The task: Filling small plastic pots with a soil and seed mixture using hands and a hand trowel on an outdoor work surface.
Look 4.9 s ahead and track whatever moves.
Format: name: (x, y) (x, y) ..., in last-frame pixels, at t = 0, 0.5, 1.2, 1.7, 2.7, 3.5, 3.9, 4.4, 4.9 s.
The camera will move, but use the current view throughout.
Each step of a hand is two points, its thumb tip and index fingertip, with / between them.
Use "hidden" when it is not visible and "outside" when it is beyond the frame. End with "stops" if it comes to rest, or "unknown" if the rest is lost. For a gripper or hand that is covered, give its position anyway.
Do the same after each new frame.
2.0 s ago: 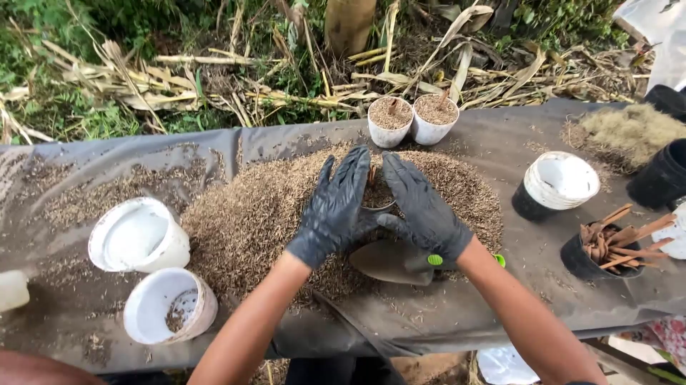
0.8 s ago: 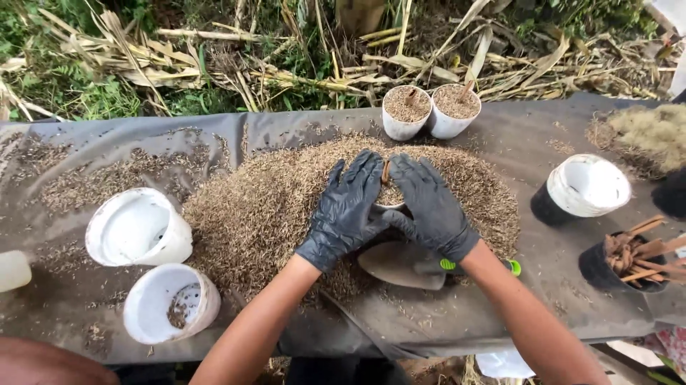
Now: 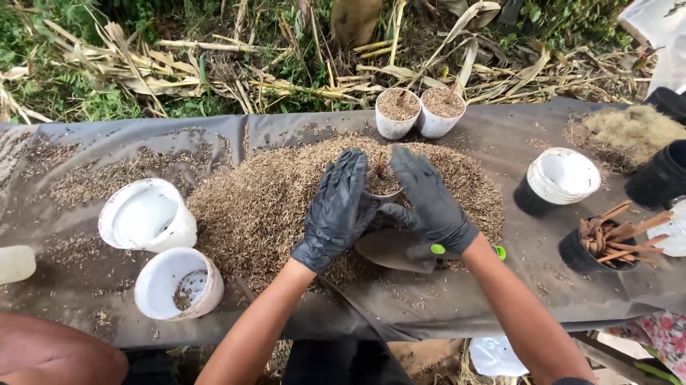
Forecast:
left hand: (348, 179)/(367, 158) (385, 193)/(374, 161) (379, 188)/(375, 159) (366, 200)/(383, 178) (399, 220)/(383, 159) (374, 206)/(373, 166) (389, 216)/(375, 153) (396, 182)/(373, 143) (381, 200)/(364, 154)
right hand: (384, 209)/(390, 161) (379, 207)/(381, 166) (383, 199)/(384, 177) (393, 201)/(379, 186) (390, 202)/(384, 163) (382, 196)/(381, 158) (374, 203)/(376, 162) (379, 216)/(382, 176) (380, 204)/(383, 170)

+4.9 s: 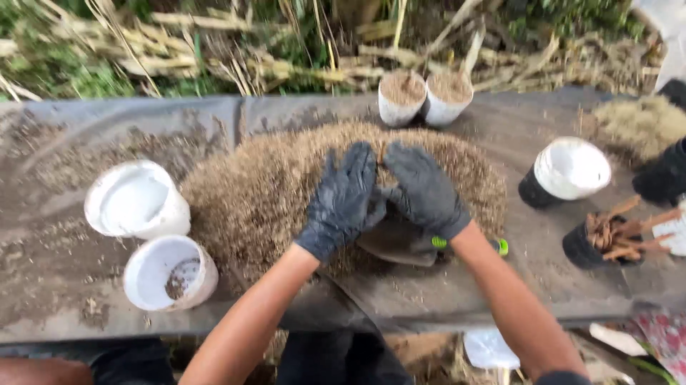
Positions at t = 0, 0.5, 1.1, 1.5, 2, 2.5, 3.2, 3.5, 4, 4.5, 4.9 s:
left hand: (384, 189)/(367, 139) (388, 183)/(371, 146) (394, 191)/(376, 143) (380, 179)/(378, 148) (384, 176)/(371, 154) (380, 194)/(374, 159) (370, 180)/(387, 162) (381, 182)/(389, 163) (398, 198)/(372, 132) (390, 207)/(381, 134) (400, 181)/(381, 133)
right hand: (381, 192)/(385, 156) (380, 183)/(376, 146) (391, 187)/(396, 145) (379, 198)/(389, 161) (392, 189)/(392, 169) (386, 191)/(392, 162) (391, 190)/(393, 168) (386, 193)/(390, 156) (382, 195)/(390, 158) (383, 187)/(393, 151) (378, 190)/(387, 152)

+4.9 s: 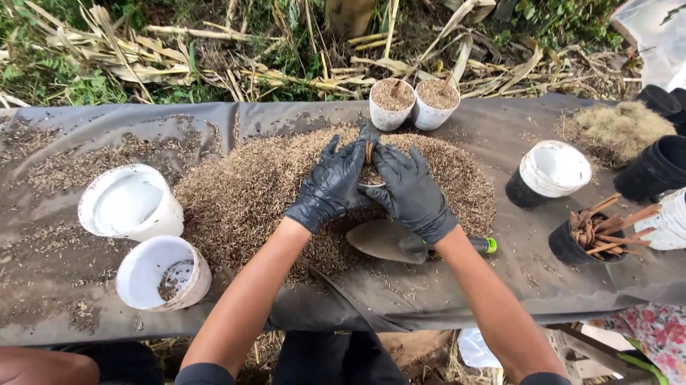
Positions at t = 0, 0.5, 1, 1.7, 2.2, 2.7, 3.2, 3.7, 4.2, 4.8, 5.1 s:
left hand: (385, 181)/(366, 136) (356, 172)/(374, 143) (373, 204)/(365, 150) (362, 173)/(369, 146) (378, 195)/(365, 152) (365, 170)/(361, 135) (379, 188)/(372, 140) (383, 200)/(369, 138) (395, 185)/(376, 132) (388, 192)/(372, 136) (390, 183)/(365, 138)
right hand: (366, 192)/(374, 155) (367, 192)/(376, 152) (368, 193)/(373, 159) (374, 192)/(368, 180) (376, 189)/(375, 161) (381, 188)/(374, 179) (384, 185)/(386, 154) (372, 192)/(375, 153) (375, 188)/(385, 135) (380, 189)/(383, 150) (369, 198)/(375, 156)

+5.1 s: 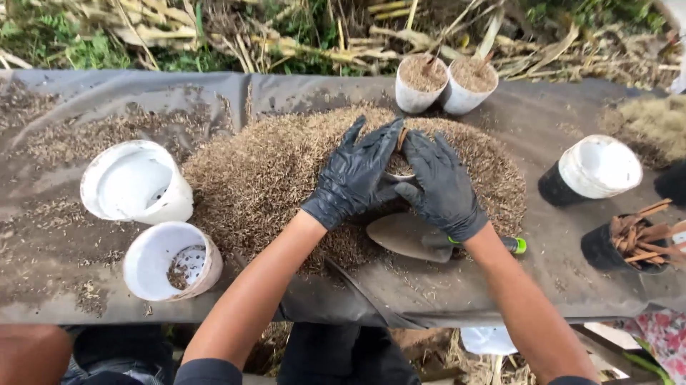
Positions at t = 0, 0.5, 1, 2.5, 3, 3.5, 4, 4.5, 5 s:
left hand: (416, 172)/(394, 121) (412, 169)/(405, 127) (411, 175)/(405, 116) (394, 159)/(393, 121) (405, 151)/(401, 114) (394, 169)/(402, 135) (390, 169)/(398, 128) (398, 170)/(392, 139) (415, 171)/(403, 138)
right hand: (392, 188)/(403, 141) (397, 183)/(404, 144) (400, 182)/(414, 125) (390, 194)/(404, 145) (392, 197)/(399, 142) (390, 196)/(402, 147) (406, 195)/(396, 169) (402, 190)/(401, 181) (404, 188)/(404, 156)

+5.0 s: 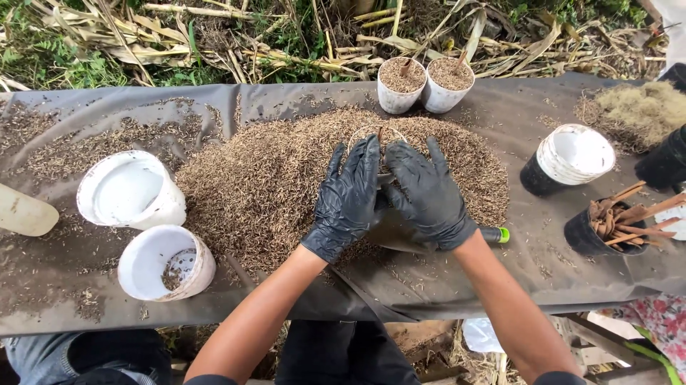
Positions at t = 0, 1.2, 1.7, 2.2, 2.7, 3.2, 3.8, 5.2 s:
left hand: (394, 168)/(379, 135) (401, 174)/(372, 123) (399, 160)/(373, 116) (384, 199)/(369, 122) (379, 169)/(381, 121) (389, 173)/(385, 118) (393, 165)/(371, 116) (393, 179)/(384, 129)
right hand: (387, 185)/(385, 154) (375, 179)/(381, 137) (381, 182)/(383, 141) (379, 179)/(384, 150) (389, 182)/(389, 150) (385, 188)/(387, 153) (381, 181)/(384, 142) (382, 196)/(377, 162)

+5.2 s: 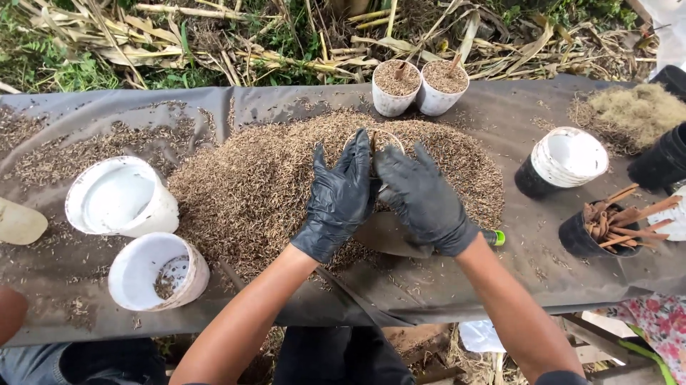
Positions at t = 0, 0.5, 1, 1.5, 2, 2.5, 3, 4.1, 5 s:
left hand: (389, 183)/(380, 133) (376, 190)/(368, 146) (378, 189)/(374, 151) (379, 198)/(370, 139) (389, 163)/(364, 120) (313, 148)/(319, 148) (400, 194)/(369, 117) (380, 195)/(344, 107) (392, 169)/(363, 104)
right hand: (378, 200)/(373, 165) (375, 196)/(373, 166) (383, 189)/(384, 152) (377, 180)/(383, 138) (370, 180)/(376, 143) (441, 163)/(441, 161) (401, 146)/(398, 107) (404, 156)/(422, 110) (464, 216)/(463, 205)

